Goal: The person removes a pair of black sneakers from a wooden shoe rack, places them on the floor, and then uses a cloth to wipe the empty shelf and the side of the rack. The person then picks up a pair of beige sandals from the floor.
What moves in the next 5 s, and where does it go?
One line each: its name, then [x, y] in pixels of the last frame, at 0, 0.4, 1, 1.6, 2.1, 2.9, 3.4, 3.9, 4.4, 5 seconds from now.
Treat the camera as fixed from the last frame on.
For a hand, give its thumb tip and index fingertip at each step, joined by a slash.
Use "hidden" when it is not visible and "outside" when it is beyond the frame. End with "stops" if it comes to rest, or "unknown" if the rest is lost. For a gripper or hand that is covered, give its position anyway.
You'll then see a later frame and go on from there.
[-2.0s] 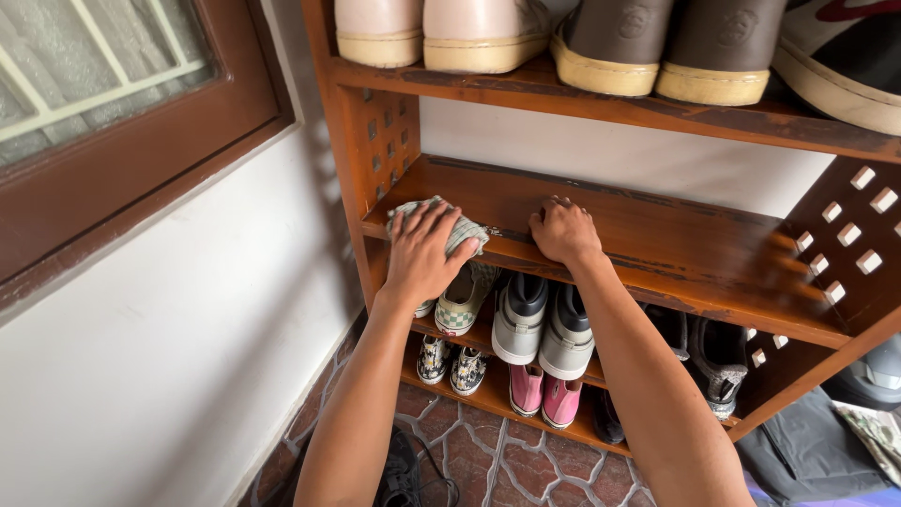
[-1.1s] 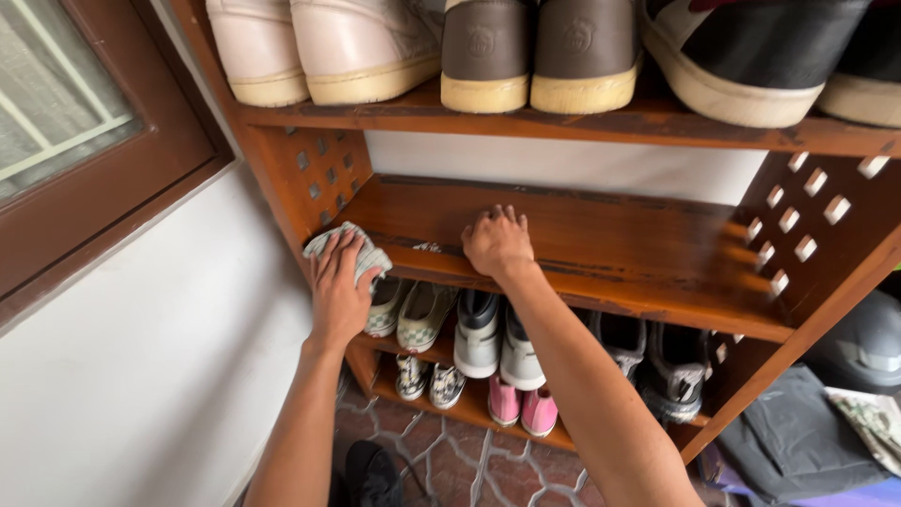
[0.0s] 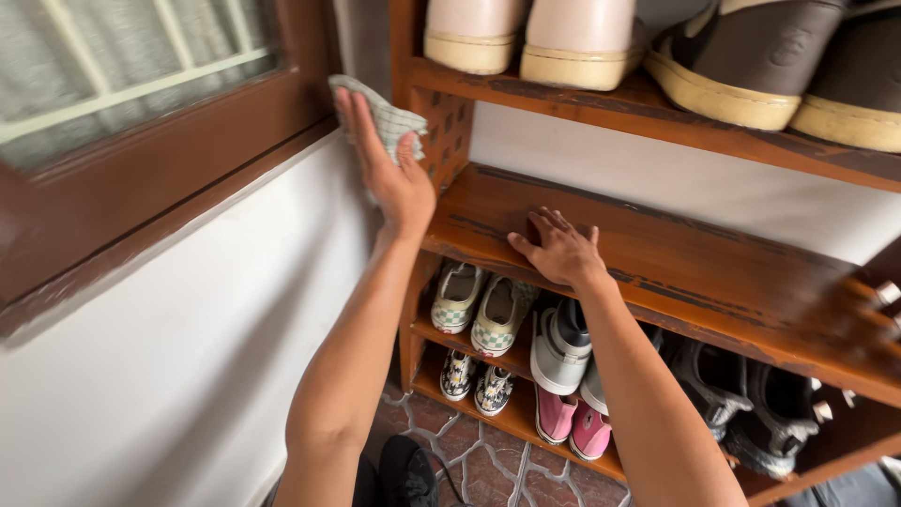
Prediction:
green checkered cloth: [383, 124] [407, 169] [412, 153] [411, 167] [405, 238] [415, 112] [411, 190] [408, 244] [410, 254] [375, 265]
left hand: [414, 127]/[357, 93] [427, 187]/[387, 143] [429, 172]/[390, 122] [416, 179]/[386, 134] [405, 248]/[380, 212] [417, 121]/[386, 70] [407, 197]/[384, 156] [413, 254]/[386, 222] [437, 278]/[406, 240] [364, 268]/[356, 241]
right hand: [511, 236]/[535, 211] [478, 230]/[497, 208] [468, 223]/[480, 200] [466, 225]/[478, 202] [465, 227]/[476, 203] [466, 225]/[479, 203] [465, 227]/[476, 205] [465, 226]/[477, 204] [463, 226]/[475, 203] [471, 226]/[476, 210]

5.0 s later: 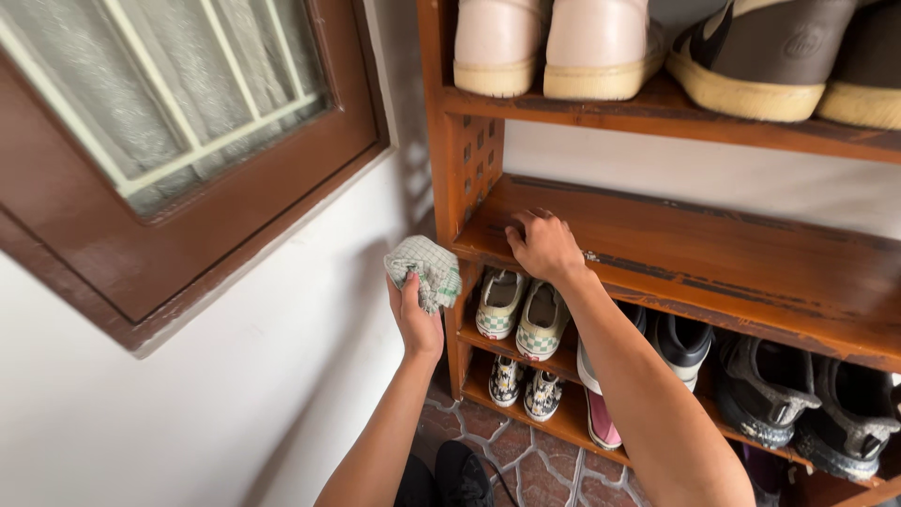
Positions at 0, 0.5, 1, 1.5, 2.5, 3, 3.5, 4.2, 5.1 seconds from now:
green checkered cloth: [424, 272] [453, 248] [479, 245] [482, 167] [463, 189] [454, 160] [463, 190] [456, 176] [494, 195]
left hand: [413, 275]/[405, 251] [418, 247]/[450, 224] [446, 226]/[462, 216] [444, 231]/[429, 201] [447, 242]/[434, 207] [460, 245]/[440, 212] [457, 238]/[436, 210] [456, 246]/[434, 211] [438, 241]/[425, 213]
right hand: [512, 229]/[517, 215] [472, 227]/[440, 233] [500, 223]/[467, 221] [484, 146]/[491, 132] [470, 231]/[460, 177] [439, 194]/[461, 130] [463, 232]/[458, 181] [456, 214]/[456, 163] [495, 201]/[495, 181]

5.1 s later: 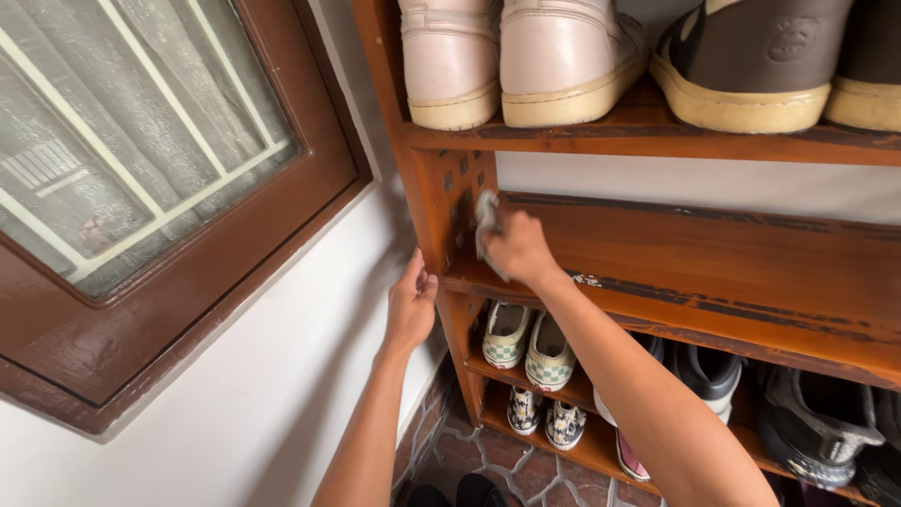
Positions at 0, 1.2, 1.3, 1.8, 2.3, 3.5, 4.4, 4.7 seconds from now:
green checkered cloth: [487, 223] [464, 208] [467, 216] [470, 195] [469, 221] [492, 178] [476, 187] [483, 208]
left hand: [432, 273]/[418, 245] [441, 273]/[421, 249] [441, 273]/[421, 250] [441, 273]/[421, 249] [443, 271]/[421, 250] [497, 281]/[496, 264] stops
right hand: [487, 230]/[488, 207] [472, 238]/[465, 195] [474, 244]/[467, 205] [476, 223]/[475, 183] [476, 244]/[471, 212] [511, 161]/[511, 149] [487, 201]/[481, 165] [497, 210]/[488, 184]

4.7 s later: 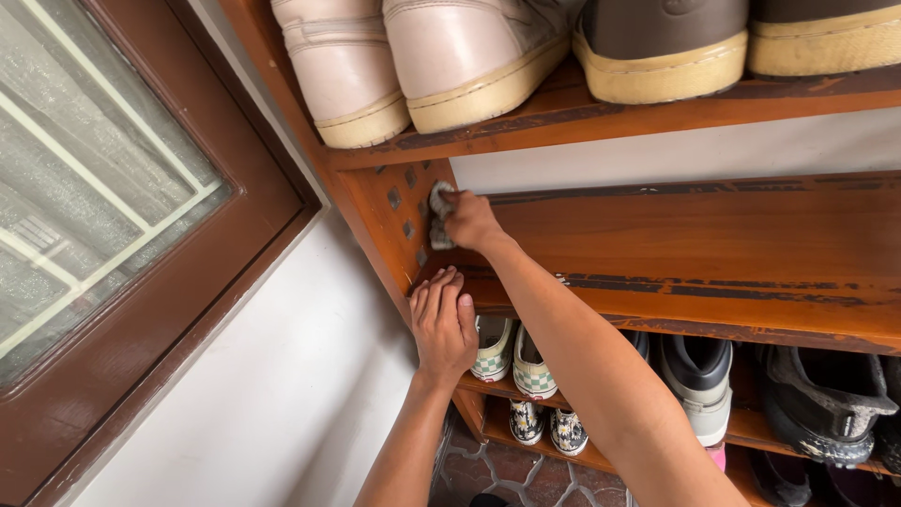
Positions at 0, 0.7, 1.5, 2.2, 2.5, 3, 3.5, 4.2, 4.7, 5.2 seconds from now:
green checkered cloth: [442, 215] [440, 211] [483, 194] [429, 171] [441, 174] [451, 179] [451, 196] [452, 205] [462, 233] [527, 247]
left hand: [463, 294]/[461, 279] [462, 292]/[460, 277] [463, 279]/[460, 276] [457, 276]/[455, 271] [460, 279]/[456, 274] [460, 277]/[458, 277] [461, 278]/[460, 288] [460, 278]/[459, 289] [463, 276]/[456, 278] [526, 263]/[486, 198]
right hand: [456, 215]/[444, 190] [454, 227]/[438, 205] [512, 172]/[510, 170] [439, 130]/[437, 136] [452, 156]/[443, 141] [452, 172]/[454, 149] [456, 199]/[457, 163] [455, 205]/[455, 176] [467, 229]/[454, 210] [544, 238]/[535, 220]

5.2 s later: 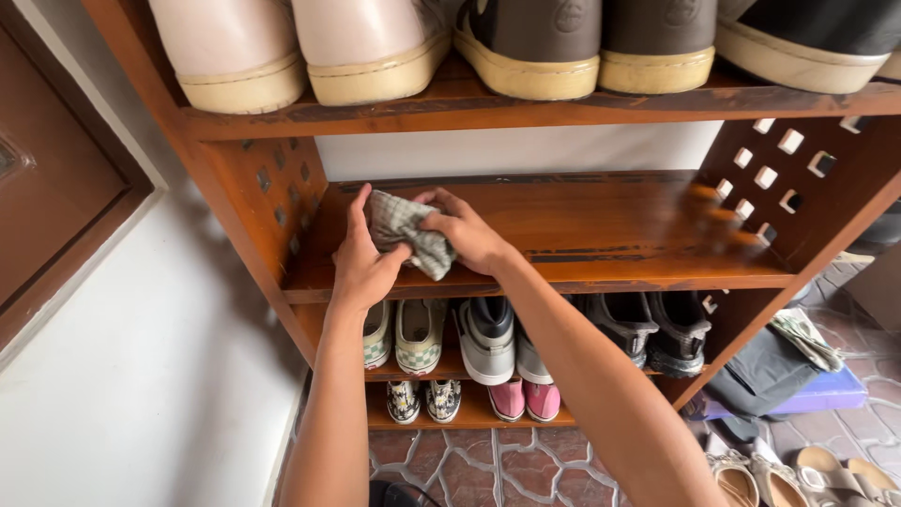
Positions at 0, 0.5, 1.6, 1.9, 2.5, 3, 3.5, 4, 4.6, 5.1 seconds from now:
green checkered cloth: [408, 232] [467, 242] [642, 223] [628, 230] outside [898, 211] [880, 207] outside [847, 232] [829, 247]
left hand: [409, 247]/[367, 184] [468, 246]/[452, 207] [633, 234]/[607, 213] [646, 233]/[619, 221] outside [853, 229]/outside [845, 228]/outside [893, 205]/outside [822, 257]/[885, 210] [813, 271]/[869, 226]
right hand: [424, 223]/[413, 207] [478, 247]/[474, 216] [680, 211]/[663, 205] [716, 220]/[720, 213] [898, 179]/outside [898, 180]/[867, 173] [864, 197]/[845, 179] [852, 205]/[840, 193] [866, 200]/[850, 179] [859, 202]/[840, 183]

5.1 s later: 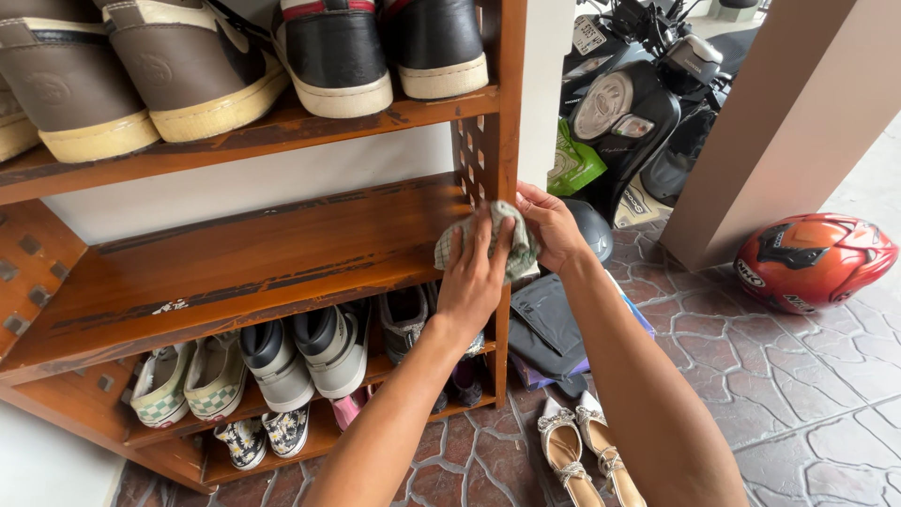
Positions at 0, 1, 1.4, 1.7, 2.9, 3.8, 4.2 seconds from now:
green checkered cloth: [493, 239] [483, 165] [488, 154] [491, 148] [468, 135] [470, 142] [465, 143]
left hand: [494, 261]/[508, 218] [482, 191]/[472, 150] [486, 186]/[472, 140] [483, 170]/[474, 128] [457, 152]/[456, 111] [463, 156]/[472, 142] [458, 150]/[459, 128]
right hand: [517, 197]/[505, 183] [536, 111]/[516, 125] [543, 110]/[515, 111] [551, 112]/[523, 110] [530, 109]/[506, 128] [527, 110]/[502, 135] [529, 106]/[509, 131]

